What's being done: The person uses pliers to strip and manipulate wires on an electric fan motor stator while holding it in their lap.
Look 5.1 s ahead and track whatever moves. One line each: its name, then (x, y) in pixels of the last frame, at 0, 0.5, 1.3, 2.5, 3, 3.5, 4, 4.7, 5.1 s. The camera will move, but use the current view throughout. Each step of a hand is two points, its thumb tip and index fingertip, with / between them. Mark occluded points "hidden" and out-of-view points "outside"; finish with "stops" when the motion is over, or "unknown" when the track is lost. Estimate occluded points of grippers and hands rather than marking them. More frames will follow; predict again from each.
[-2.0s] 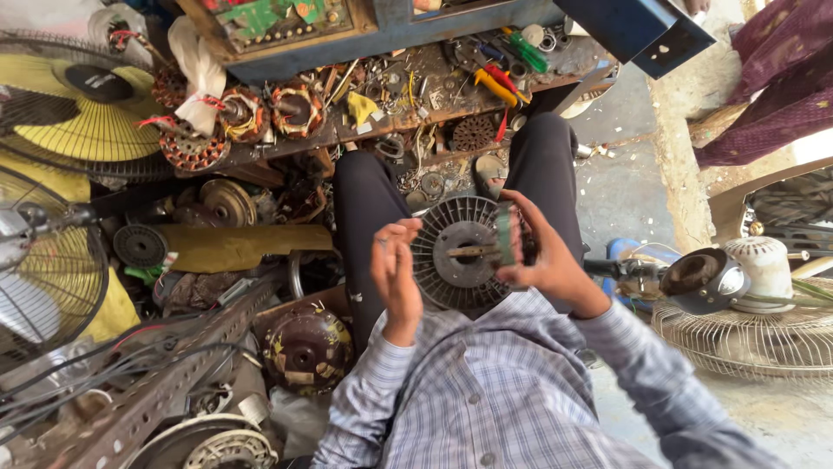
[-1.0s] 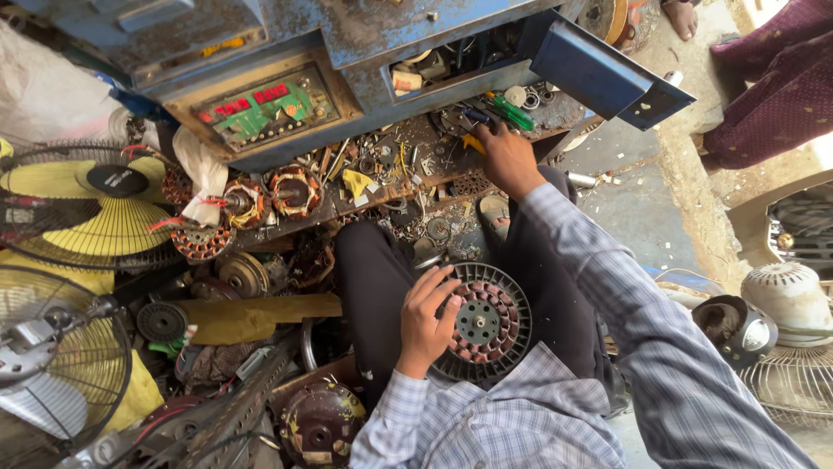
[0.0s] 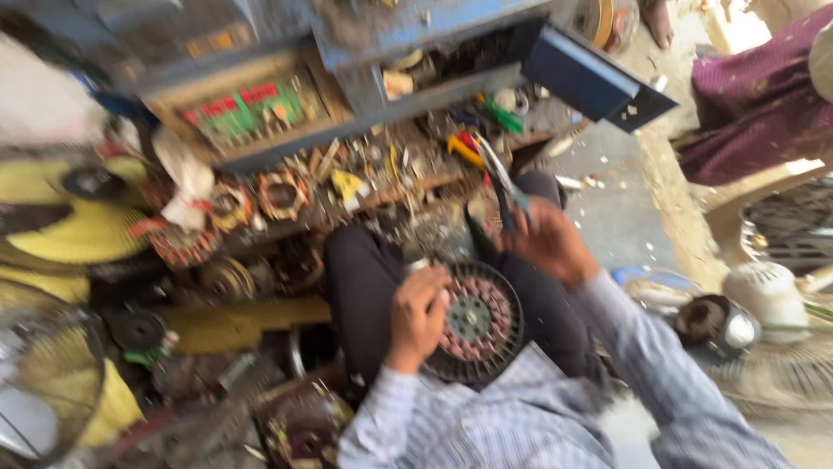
fan motor stator with copper windings: (472, 317) (457, 329) (458, 329) (469, 336) (472, 338) (467, 333) stops
teal-handled pliers: (505, 190) (542, 383) (546, 375) (543, 370) (537, 376) (528, 367) stops
left hand: (444, 293)/(447, 280) (448, 283)/(444, 279) (459, 292)/(452, 276) (482, 364)/(487, 306) (479, 362)/(483, 305) (479, 361)/(480, 303) stops
right hand: (532, 220)/(511, 211) (589, 415)/(539, 400) (570, 386)/(552, 402) (572, 382)/(559, 396) (550, 393)/(554, 408) (534, 387)/(531, 388) (532, 389)/(536, 391) (528, 385)/(532, 381) (525, 399)/(524, 373)

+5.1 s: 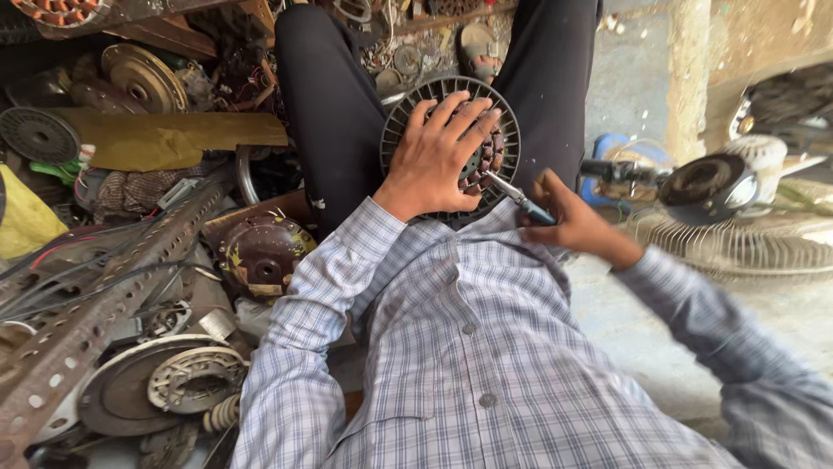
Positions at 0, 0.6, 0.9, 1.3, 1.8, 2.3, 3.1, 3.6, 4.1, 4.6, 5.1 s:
fan motor stator with copper windings: (469, 154) (470, 152) (468, 144) (469, 155) (468, 160) (468, 158) (462, 155) (454, 161) (480, 170) (449, 164) (485, 124)
teal-handled pliers: (523, 203) (510, 209) (516, 207) (519, 202) (517, 212) (518, 205) (507, 207) (499, 222) (529, 214) (526, 100) (532, 164)
left hand: (474, 193)/(491, 114) (476, 188)/(487, 110) (476, 188)/(485, 109) (472, 189)/(490, 118) (478, 191)/(490, 120) (473, 191)/(490, 119) (468, 195)/(478, 119) (462, 202)/(468, 127) (485, 187)/(499, 128) (501, 155)/(493, 90) (493, 171)/(467, 99)
right hand: (519, 235)/(521, 210) (516, 246)/(516, 237) (538, 246)/(518, 227) (535, 235)/(524, 221) (533, 243)/(514, 213) (535, 236)/(507, 212) (515, 247)/(494, 214) (523, 269)/(497, 247) (551, 250)/(536, 231) (472, 135)/(495, 125) (498, 167)/(509, 106)

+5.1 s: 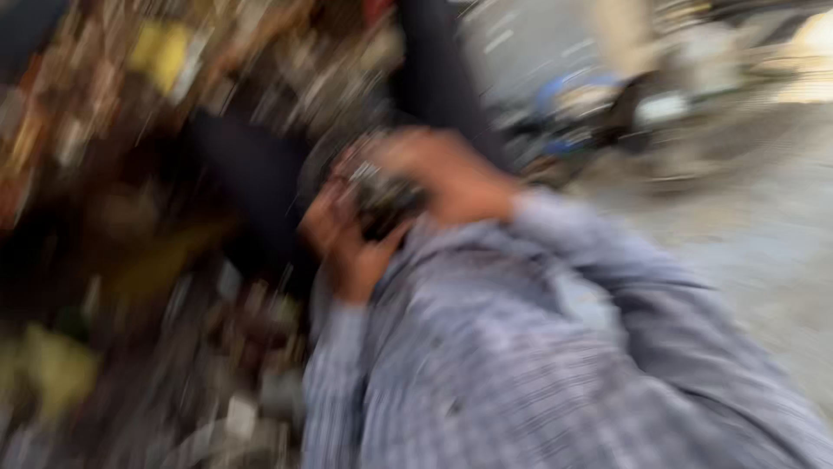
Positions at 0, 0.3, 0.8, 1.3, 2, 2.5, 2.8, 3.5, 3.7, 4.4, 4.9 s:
fan motor stator with copper windings: (377, 193) (360, 219) (367, 219) (366, 222) (374, 215) (360, 218) (364, 207) (362, 224) (361, 217) (361, 213) (356, 219)
teal-handled pliers: (442, 197) (462, 217) (450, 235) (444, 231) (435, 209) (441, 220) (448, 206) (438, 231) (430, 221) (433, 208) (449, 193)
left hand: (408, 225)/(349, 181) (401, 264)/(343, 192) (395, 250)/(364, 182) (396, 249)/(366, 189) (402, 254)/(362, 163) (396, 246)/(345, 180) (407, 246)/(343, 178) (390, 249)/(342, 182) (390, 246)/(339, 182) (392, 233)/(332, 181) (384, 253)/(337, 184)
right hand: (409, 220)/(387, 171) (490, 249)/(455, 211) (476, 264)/(451, 226) (469, 257)/(451, 231) (469, 230)/(458, 210) (476, 248)/(459, 229) (481, 235)/(457, 211) (460, 253)/(438, 225) (453, 246)/(442, 219) (457, 230)/(451, 207) (475, 221)/(455, 197)

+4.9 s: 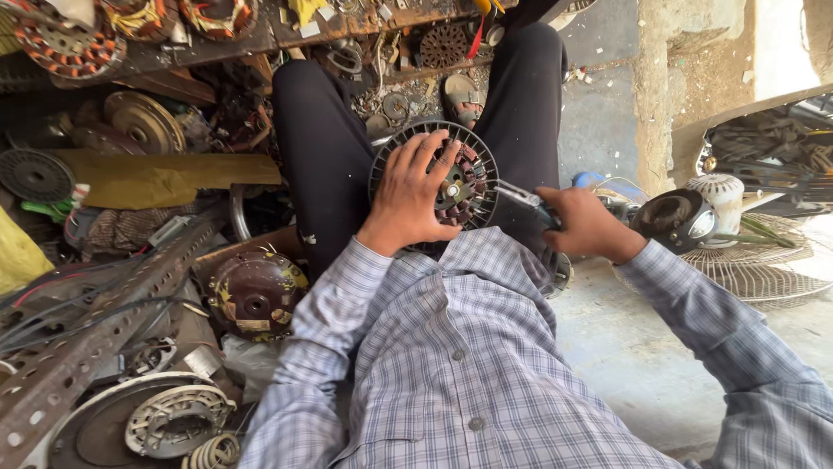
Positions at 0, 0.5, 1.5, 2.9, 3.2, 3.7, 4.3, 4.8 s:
teal-handled pliers: (534, 203) (523, 208) (499, 202) (505, 220) (517, 203) (522, 228) (508, 194) (525, 226)
left hand: (457, 226)/(455, 143) (451, 229)/(458, 142) (456, 226)/(459, 143) (464, 233)/(471, 157) (479, 219)/(455, 148) (459, 259)/(470, 148) (478, 219)/(455, 148) (458, 257)/(478, 150)
right hand: (547, 238)/(537, 209) (541, 242)/(527, 216) (521, 218)/(518, 189) (518, 248)/(518, 219) (540, 229)/(544, 202) (535, 262)/(525, 241) (533, 202)/(541, 185) (540, 259)/(524, 225)

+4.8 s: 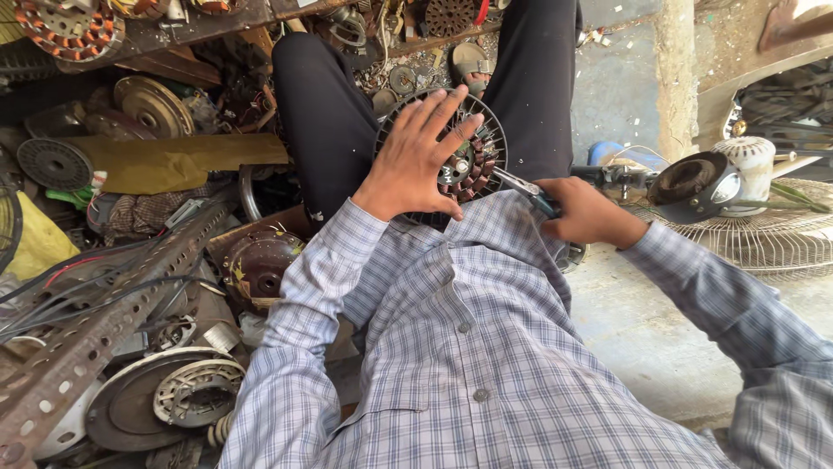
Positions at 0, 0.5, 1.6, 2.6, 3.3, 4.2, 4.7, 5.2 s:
teal-handled pliers: (532, 193) (518, 184) (532, 188) (547, 170) (512, 168) (527, 184) (522, 182) (511, 153)
left hand: (463, 225)/(480, 112) (469, 196)/(480, 111) (468, 221)/(476, 107) (488, 203)/(463, 101) (464, 201)/(474, 126) (475, 204)/(466, 118) (470, 196)/(465, 117) (478, 187)/(453, 110)
right hand: (549, 226)/(531, 193) (536, 211)/(522, 191) (549, 225)/(530, 194) (558, 205)/(554, 178) (532, 188)/(527, 162) (545, 217)/(532, 199) (541, 213)/(522, 190) (532, 167)/(539, 144)

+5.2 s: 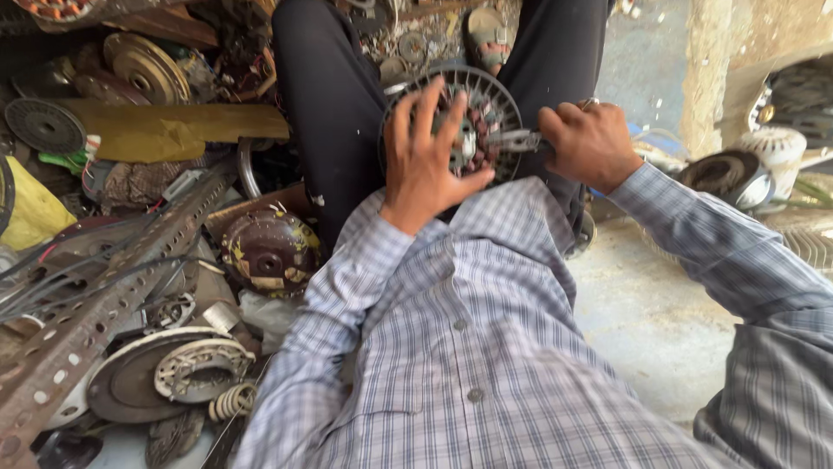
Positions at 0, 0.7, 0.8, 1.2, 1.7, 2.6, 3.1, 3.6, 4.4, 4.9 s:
teal-handled pliers: (523, 141) (524, 174) (523, 173) (535, 151) (541, 177) (547, 171) (533, 145) (544, 171) (542, 170) (529, 164)
left hand: (487, 178)/(463, 97) (473, 198)/(488, 107) (474, 192)/(487, 106) (494, 193)/(466, 93) (463, 213)/(496, 105) (490, 209)/(479, 100) (480, 189)/(485, 105) (475, 218)/(471, 96) (469, 190)/(477, 91) (468, 188)/(475, 90)
right hand: (544, 156)/(553, 132) (535, 207)/(532, 188) (529, 203)/(527, 179) (552, 178)/(560, 157) (550, 212)/(540, 185) (561, 207)/(551, 181) (556, 160)/(561, 133) (562, 208)/(549, 177) (562, 203)/(571, 177) (548, 190)/(563, 166)

